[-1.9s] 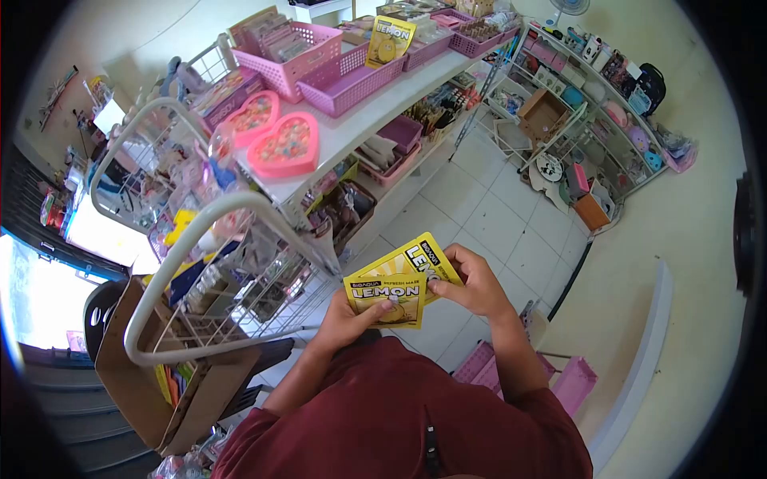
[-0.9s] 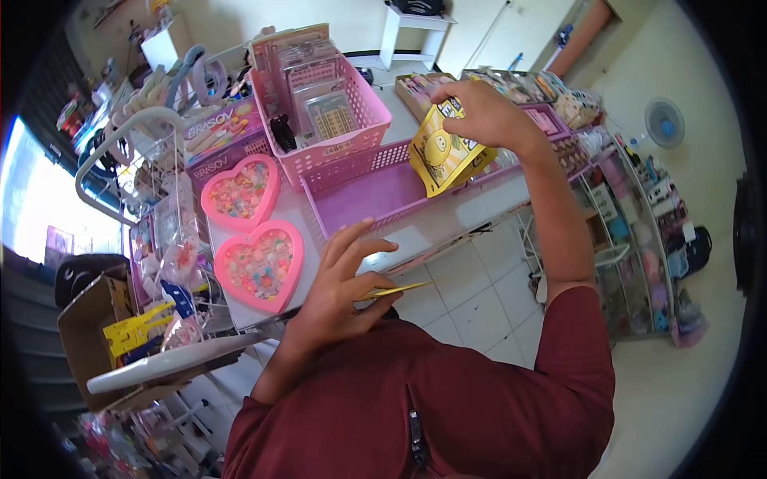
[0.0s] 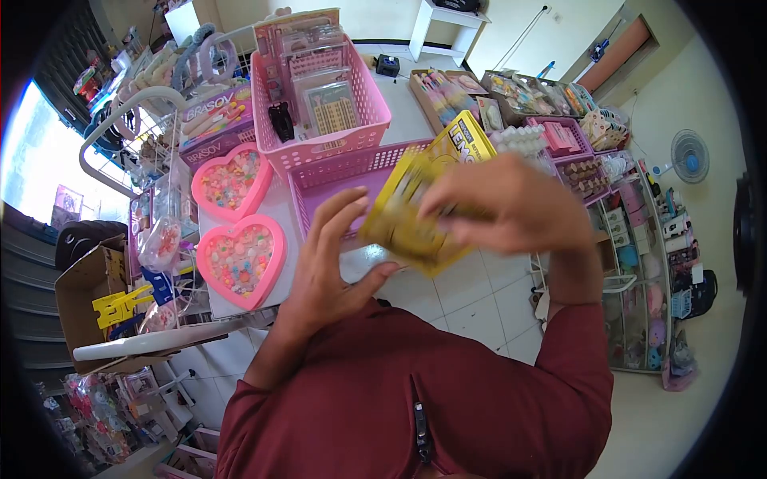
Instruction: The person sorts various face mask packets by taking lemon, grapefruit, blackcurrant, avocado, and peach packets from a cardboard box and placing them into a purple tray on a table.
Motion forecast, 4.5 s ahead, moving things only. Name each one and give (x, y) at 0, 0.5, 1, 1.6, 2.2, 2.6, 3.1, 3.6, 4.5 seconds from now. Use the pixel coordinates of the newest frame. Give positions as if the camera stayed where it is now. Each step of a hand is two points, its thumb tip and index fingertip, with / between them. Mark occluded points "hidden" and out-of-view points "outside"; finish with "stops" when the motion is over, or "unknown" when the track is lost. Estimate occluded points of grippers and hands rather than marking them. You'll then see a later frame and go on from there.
yellow lemon mask packet: (419, 213) (434, 166) (456, 133) (453, 162) stops
yellow lemon mask packet: hidden hidden hidden hidden hidden (102, 329) (102, 329) (102, 329) (63, 385)
left hand: (397, 264)/(376, 212) (384, 259)/(382, 217) (382, 258)/(382, 221) (381, 274)/(379, 240) (292, 393)/(296, 402) (309, 408)/(320, 410) (286, 442)/(296, 437) (106, 392)/(95, 386) (82, 389)/(66, 375)
right hand: (449, 231)/(434, 210) (447, 165)/(444, 151) (434, 192)/(431, 190) (498, 288)/(488, 277) (418, 331)/(420, 335) (392, 319)/(391, 312) (175, 433)/(177, 428) (83, 335)/(77, 323) (65, 378)/(66, 376)

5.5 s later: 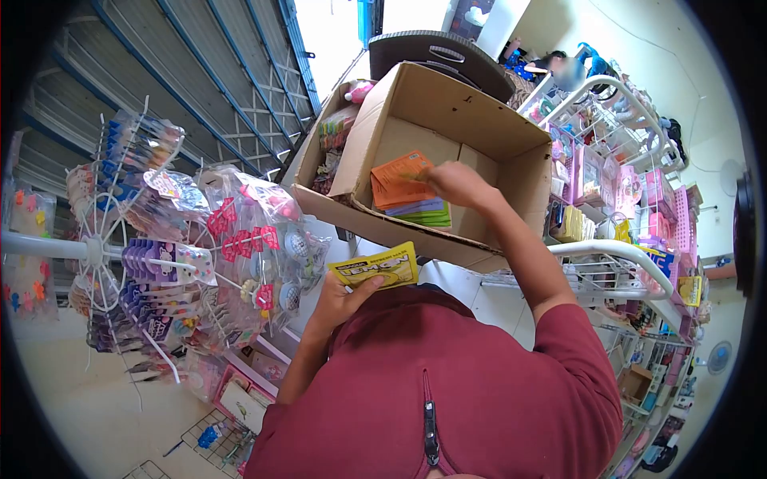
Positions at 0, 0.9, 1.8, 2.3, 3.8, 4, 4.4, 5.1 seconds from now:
yellow lemon mask packet: (375, 268) (558, 354) (644, 356) (665, 335) (685, 293) (682, 296) (683, 297) (690, 290)
yellow lemon mask packet: hidden (584, 350) (691, 344) (691, 290) hidden hidden hidden hidden
left hand: (378, 280)/(380, 265) (549, 356)/(553, 348) (638, 355)/(642, 351) (658, 337)/(659, 335) (670, 309)/(679, 299) (670, 309)/(679, 298) (669, 309)/(678, 300) (584, 333)/(575, 333)
right hand: (430, 193)/(432, 190) (580, 364)/(581, 353) (688, 354)/(689, 348) (693, 288)/(692, 282) (689, 288)/(688, 282) (680, 294)/(677, 291) (684, 294)/(682, 290) (583, 348)/(574, 350)

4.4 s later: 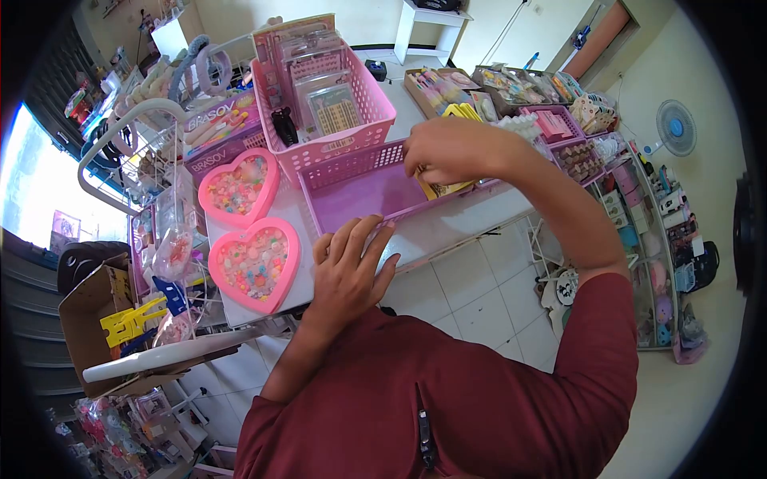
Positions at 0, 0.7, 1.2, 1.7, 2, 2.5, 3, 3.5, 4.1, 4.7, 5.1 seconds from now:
yellow lemon mask packet: (443, 182) (451, 152) stops
orange grapefruit mask packet: (118, 345) (118, 345) (118, 345) (118, 345) (118, 345) (118, 345) (118, 350) (94, 381) (106, 411) (110, 411) (116, 406)
orange grapefruit mask packet: hidden hidden hidden hidden hidden hidden hidden (78, 379) (119, 347) (84, 365) (106, 401)
left hand: (390, 258)/(390, 228) (373, 330)/(372, 331) (339, 407)/(336, 408) (299, 458)/(306, 454) (181, 434)/(177, 430) (117, 403)/(102, 394) (118, 406)/(101, 394) (103, 409)/(80, 401) (97, 417)/(98, 410) (99, 418)/(100, 410) (101, 411)/(103, 402)
right hand: (432, 180)/(425, 177) (423, 322)/(420, 326) (420, 329)/(415, 327) (274, 391)/(278, 382) (149, 441)/(143, 438) (125, 406)/(120, 393) (117, 360)/(108, 349) (80, 376)/(81, 374) (128, 366)/(116, 349) (79, 366)/(81, 360) (95, 394)/(97, 386)

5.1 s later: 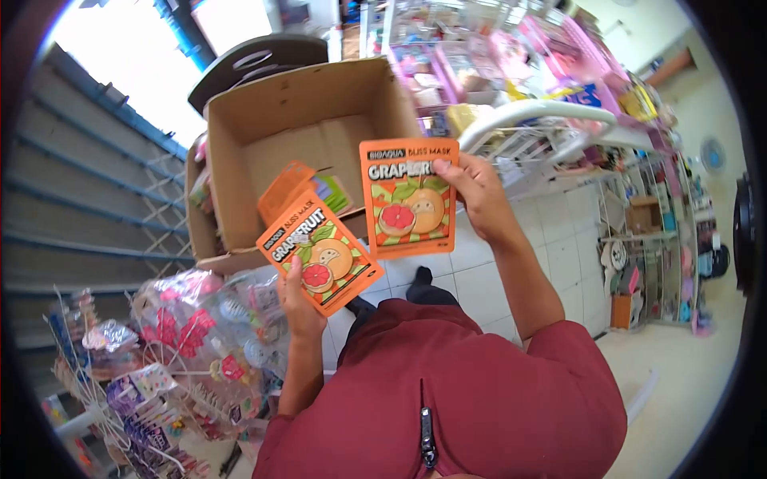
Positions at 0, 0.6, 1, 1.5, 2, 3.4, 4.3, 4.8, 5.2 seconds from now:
orange grapefruit mask packet: (319, 253) (590, 223) (609, 195) (631, 156) (632, 149) (630, 105) (627, 97) (640, 104) (636, 95)
orange grapefruit mask packet: (410, 198) (633, 240) (647, 198) (657, 105) (637, 101) hidden hidden hidden hidden
left hand: (293, 258)/(301, 241) (597, 210)/(594, 209) (614, 183)/(611, 187) (635, 151)/(632, 151) (633, 146)/(631, 145) (626, 143)/(630, 124) unknown
right hand: (441, 162)/(421, 160) (651, 240)/(642, 233) (660, 197)/(653, 192) (664, 107)/(664, 100) (641, 108)/(642, 102) (640, 106)/(640, 98) (626, 116)/(624, 115) (656, 110)/(653, 105) (630, 110)/(625, 106)

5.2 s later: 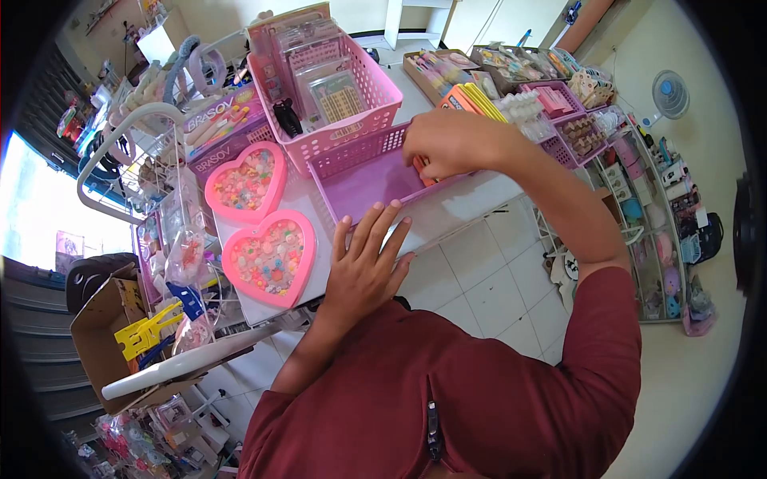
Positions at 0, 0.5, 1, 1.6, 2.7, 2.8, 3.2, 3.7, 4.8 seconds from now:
orange grapefruit mask packet: (451, 110) (451, 109) (447, 140) stops
orange grapefruit mask packet: hidden hidden hidden hidden (133, 361) (133, 361) (133, 361) (133, 371) (95, 397)
left hand: (407, 256)/(404, 222) (406, 256)/(404, 222) (410, 263)/(403, 235) (334, 413)/(338, 421) (185, 442)/(175, 436) (157, 436)/(142, 430) (127, 416)/(116, 408) (129, 422)/(119, 413) (105, 419)/(91, 412)
right hand: (422, 168)/(413, 160) (436, 171)/(426, 168) (460, 290)/(452, 290) (435, 319)/(432, 318) (142, 414)/(125, 407) (149, 416)/(132, 406) (120, 407)/(123, 402) (141, 378)/(136, 369) (92, 392)/(93, 391)

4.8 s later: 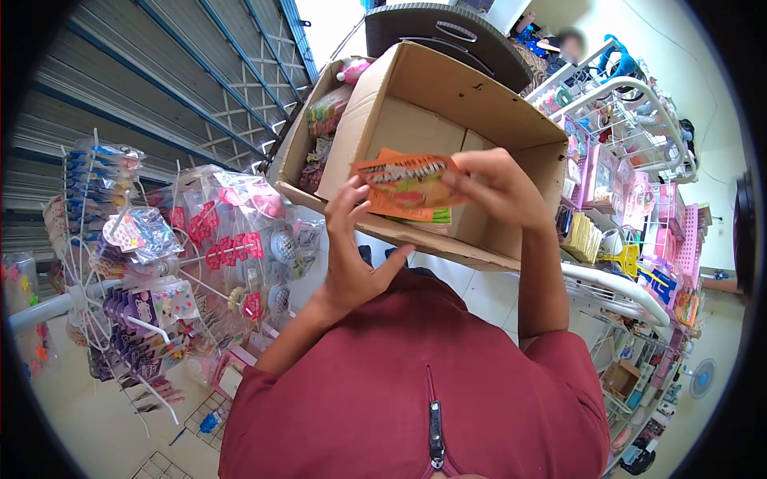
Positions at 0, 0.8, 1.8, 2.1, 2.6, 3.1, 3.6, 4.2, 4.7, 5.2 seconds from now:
orange grapefruit mask packet: (410, 182) (385, 268) (578, 395) (594, 396) (637, 358) (650, 345) (652, 346) (658, 340) (659, 338) (699, 336)
orange grapefruit mask packet: (401, 208) (404, 184) (595, 402) (602, 398) (694, 346) (688, 308) (681, 306) (690, 300) (692, 300) (708, 327)
left hand: (404, 238)/(368, 194) (386, 278)/(388, 265) (575, 399)/(581, 391) (592, 394)/(596, 392) (635, 360)/(639, 359) (647, 347)/(651, 345) (649, 349)/(653, 347) (655, 339)/(657, 336) (656, 338)/(657, 335) (673, 336)/(683, 327)
right hand: (450, 180)/(439, 177) (425, 193)/(421, 187) (592, 415)/(594, 412) (597, 407)/(602, 396) (695, 348)/(703, 345) (695, 306)/(698, 298) (689, 303)/(691, 299) (673, 313)/(672, 308) (676, 311)/(676, 307) (698, 339)/(703, 335)

